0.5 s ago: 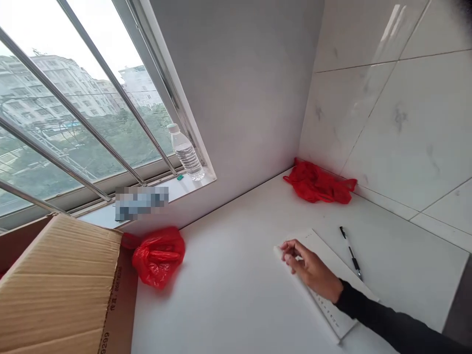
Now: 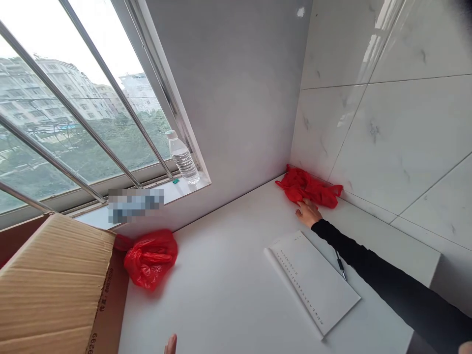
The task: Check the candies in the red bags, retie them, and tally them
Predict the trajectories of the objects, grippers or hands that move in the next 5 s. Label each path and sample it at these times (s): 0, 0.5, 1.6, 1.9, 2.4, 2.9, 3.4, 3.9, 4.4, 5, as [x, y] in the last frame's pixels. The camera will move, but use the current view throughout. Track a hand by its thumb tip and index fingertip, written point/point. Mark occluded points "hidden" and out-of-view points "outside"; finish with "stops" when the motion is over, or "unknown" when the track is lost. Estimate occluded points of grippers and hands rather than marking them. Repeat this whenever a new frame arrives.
red plastic candy bag: [295, 190] [254, 239] [229, 346] [235, 345] [232, 339] [233, 343] [233, 345] outside outside outside
right hand: [292, 208]/[294, 202] [267, 255]/[260, 248] [266, 300]/[261, 304] [259, 313]/[261, 317] [262, 314]/[261, 309] [275, 297]/[282, 307] [283, 297]/[278, 289] [254, 344]/[237, 346] [259, 340]/[266, 349] [265, 339]/[257, 320]

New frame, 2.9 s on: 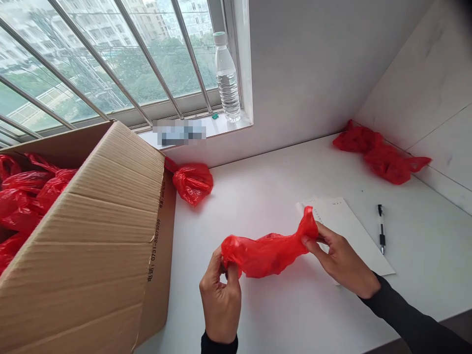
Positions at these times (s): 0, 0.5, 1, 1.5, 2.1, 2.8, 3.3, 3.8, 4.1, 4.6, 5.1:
red plastic candy bag: [267, 254] [269, 255] [259, 261] [256, 258] [262, 261] [259, 262] [257, 263] [258, 270] [259, 272] stops
left hand: [234, 256]/[237, 249] [236, 256]/[238, 250] [238, 268]/[234, 244] [247, 264]/[241, 264] [243, 282]/[242, 262] [228, 267]/[233, 254] [233, 281]/[240, 277] [234, 282]/[231, 264] [233, 280]/[232, 261] [234, 292]/[233, 288] [230, 291]/[230, 286]
right hand: [304, 235]/[306, 245] [314, 238]/[308, 231] [283, 260]/[268, 257] [279, 259]/[284, 266] [282, 260]/[277, 246] [301, 263]/[281, 260] [271, 264]/[261, 259] [266, 260]/[261, 262] [263, 258]/[259, 262] [262, 268]/[255, 270] [268, 270]/[260, 271]

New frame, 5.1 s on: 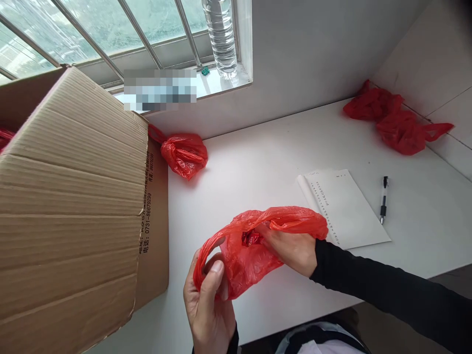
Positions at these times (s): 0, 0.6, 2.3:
red plastic candy bag: [253, 248] [252, 251] [263, 246]
left hand: [222, 263]/[223, 258] [224, 264]/[223, 257] [237, 257]/[237, 249]
right hand: [263, 241]/[255, 242] [253, 233]/[249, 247] unknown

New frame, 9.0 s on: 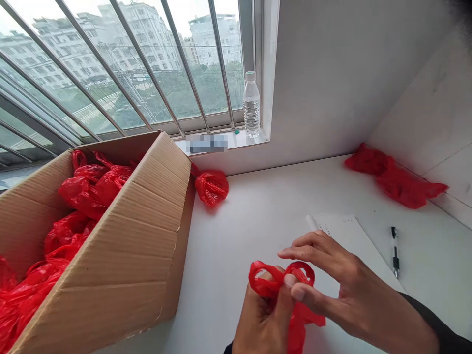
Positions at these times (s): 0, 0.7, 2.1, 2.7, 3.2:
red plastic candy bag: [294, 300] [283, 296] [283, 291] [282, 274] [278, 277]
left hand: [290, 279]/[294, 294] [279, 284]/[284, 271] [273, 283]/[282, 273] [263, 283]/[278, 286] [246, 287]/[258, 302]
right hand: [291, 287]/[279, 265] [281, 258]/[266, 258] [276, 269]/[266, 262] [285, 241]/[281, 246] [297, 233]/[292, 235]

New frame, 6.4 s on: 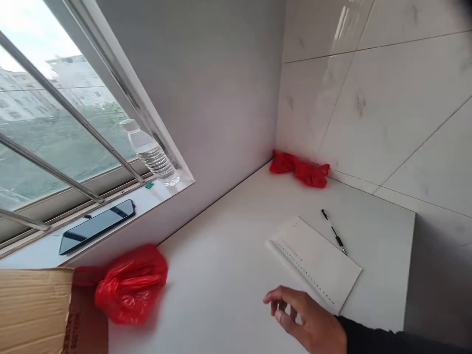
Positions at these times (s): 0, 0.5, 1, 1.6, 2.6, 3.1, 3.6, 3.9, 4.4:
red plastic candy bag: [311, 174] [307, 174] [274, 264] [285, 342] [293, 343] [288, 350] outside outside outside
right hand: [277, 310]/[265, 302] [316, 165]/[311, 168] [301, 250]/[294, 250] [312, 334]/[306, 334] [308, 349]/[292, 328] [310, 338]/[300, 314] outside outside [337, 341]/[312, 348]

